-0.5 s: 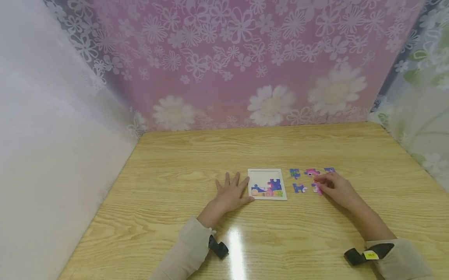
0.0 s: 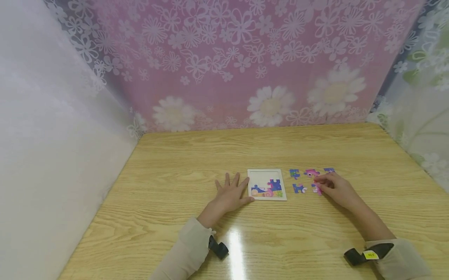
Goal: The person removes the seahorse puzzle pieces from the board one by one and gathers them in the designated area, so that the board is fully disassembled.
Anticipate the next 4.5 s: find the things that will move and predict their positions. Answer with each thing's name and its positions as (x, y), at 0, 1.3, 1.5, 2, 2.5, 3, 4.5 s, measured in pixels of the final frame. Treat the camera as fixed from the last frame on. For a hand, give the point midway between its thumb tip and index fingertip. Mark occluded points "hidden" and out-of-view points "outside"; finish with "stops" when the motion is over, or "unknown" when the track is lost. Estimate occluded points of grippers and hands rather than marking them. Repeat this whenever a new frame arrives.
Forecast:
right hand: (321, 182) (288, 175) (282, 179) stops

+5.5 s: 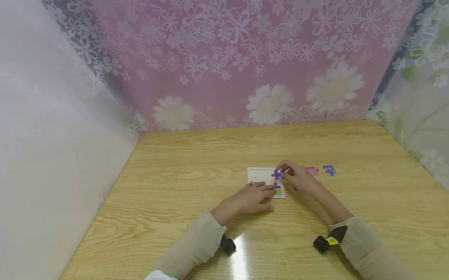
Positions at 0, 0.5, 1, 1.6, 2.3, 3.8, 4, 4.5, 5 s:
blue puzzle piece with pink edge: (277, 174) (288, 171) (300, 168) (318, 168) (331, 176) (333, 184) stops
right hand: (284, 172) (294, 168) (306, 166) (324, 165) (338, 172) (339, 180) (338, 182) (338, 182) (341, 177)

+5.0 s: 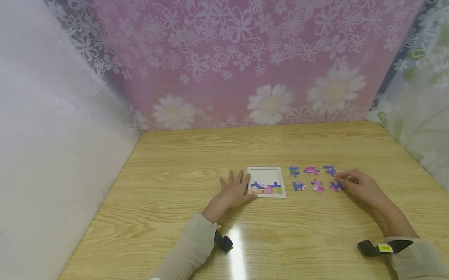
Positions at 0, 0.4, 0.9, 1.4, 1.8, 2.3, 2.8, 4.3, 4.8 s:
right hand: (342, 178) (325, 172) (285, 175) (264, 180) (259, 184) stops

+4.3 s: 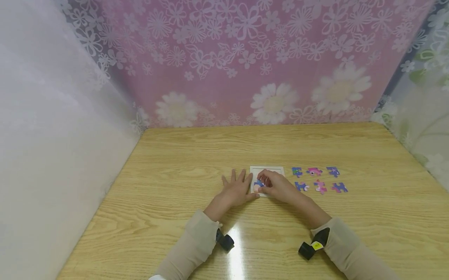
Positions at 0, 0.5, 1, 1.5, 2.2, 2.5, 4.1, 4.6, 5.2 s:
blue and peach corner puzzle piece: (258, 186) (258, 185) (260, 180) (279, 176) (306, 194) (307, 202) stops
right hand: (262, 185) (262, 182) (265, 176) (284, 172) (311, 189) (311, 196) (309, 198) (308, 191) (288, 186)

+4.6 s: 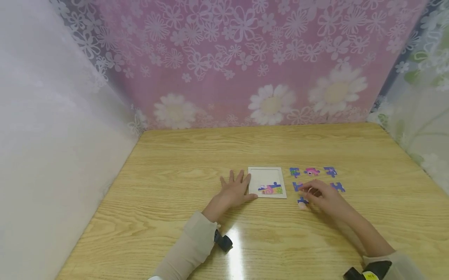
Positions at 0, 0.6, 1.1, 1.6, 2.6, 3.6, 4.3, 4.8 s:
right hand: (305, 191) (285, 186) (272, 187) stops

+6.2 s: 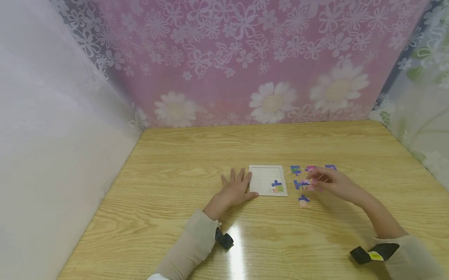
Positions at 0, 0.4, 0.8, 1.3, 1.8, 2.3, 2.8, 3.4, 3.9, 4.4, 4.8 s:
pink seahorse tail puzzle piece: (310, 185) (323, 189) (326, 196) (327, 200) (326, 201) stops
right hand: (313, 180) (325, 183) (329, 189) (331, 195) (329, 198) (329, 199) (331, 192) (315, 180) (290, 174) (282, 180) (282, 182)

